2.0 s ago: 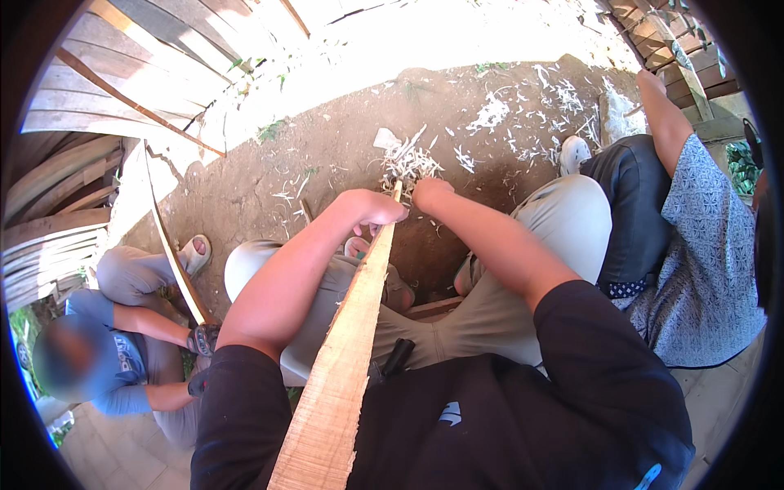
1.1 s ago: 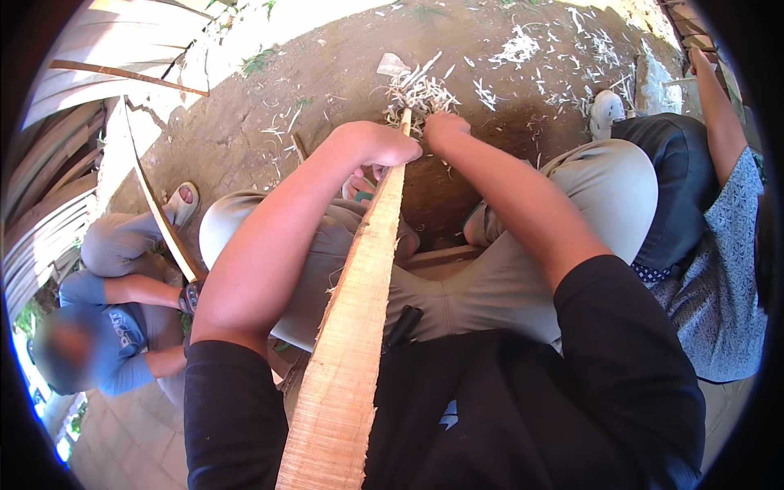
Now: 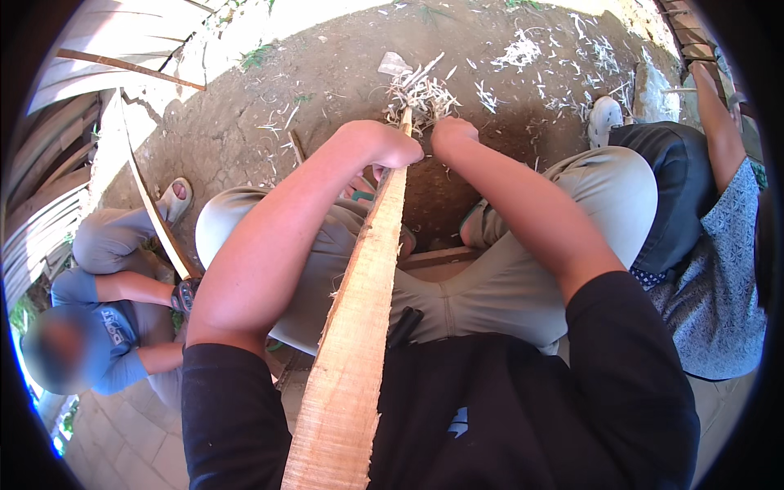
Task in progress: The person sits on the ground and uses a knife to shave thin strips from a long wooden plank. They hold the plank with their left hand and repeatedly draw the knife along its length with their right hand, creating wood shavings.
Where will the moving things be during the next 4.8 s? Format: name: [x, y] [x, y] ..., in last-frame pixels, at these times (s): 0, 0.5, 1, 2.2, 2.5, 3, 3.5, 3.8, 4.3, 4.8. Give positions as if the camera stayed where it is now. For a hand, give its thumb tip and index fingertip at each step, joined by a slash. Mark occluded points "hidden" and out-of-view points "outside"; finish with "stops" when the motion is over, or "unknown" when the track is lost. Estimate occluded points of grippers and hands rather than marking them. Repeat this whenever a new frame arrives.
long tapered wooden plank: [359, 304] [361, 303] [386, 302] [359, 303] [359, 301] [362, 302] stops
small carving knife: [426, 124] [428, 127] [423, 100] [429, 109] [427, 112] [426, 109] [433, 101] [421, 104] [429, 113] [422, 125]
right hand: [443, 142]/[447, 137] [460, 135]/[459, 132] [436, 104]/[450, 106] [461, 115]/[457, 111] [461, 117]/[458, 114] [454, 110]/[453, 107] [460, 103]/[457, 101] [450, 104]/[447, 101] [464, 122]/[462, 125] [448, 138]/[447, 135]

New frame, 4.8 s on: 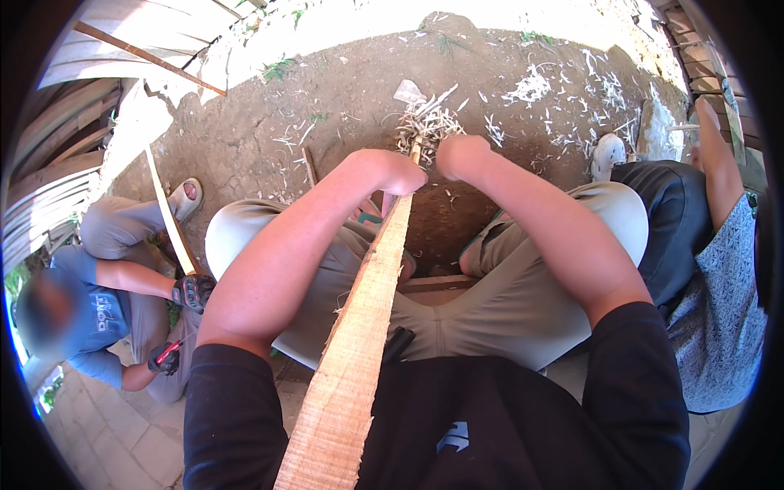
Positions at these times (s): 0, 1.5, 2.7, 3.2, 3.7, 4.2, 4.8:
long tapered wooden plank: [360, 322] [365, 320] [364, 322] [362, 321] [371, 323] [376, 324] [378, 323]
left hand: [416, 179]/[391, 201] [420, 181]/[397, 204] [418, 179]/[398, 198] [415, 180]/[399, 198] [429, 179]/[400, 200] [427, 178]/[401, 194] [414, 181]/[402, 189]

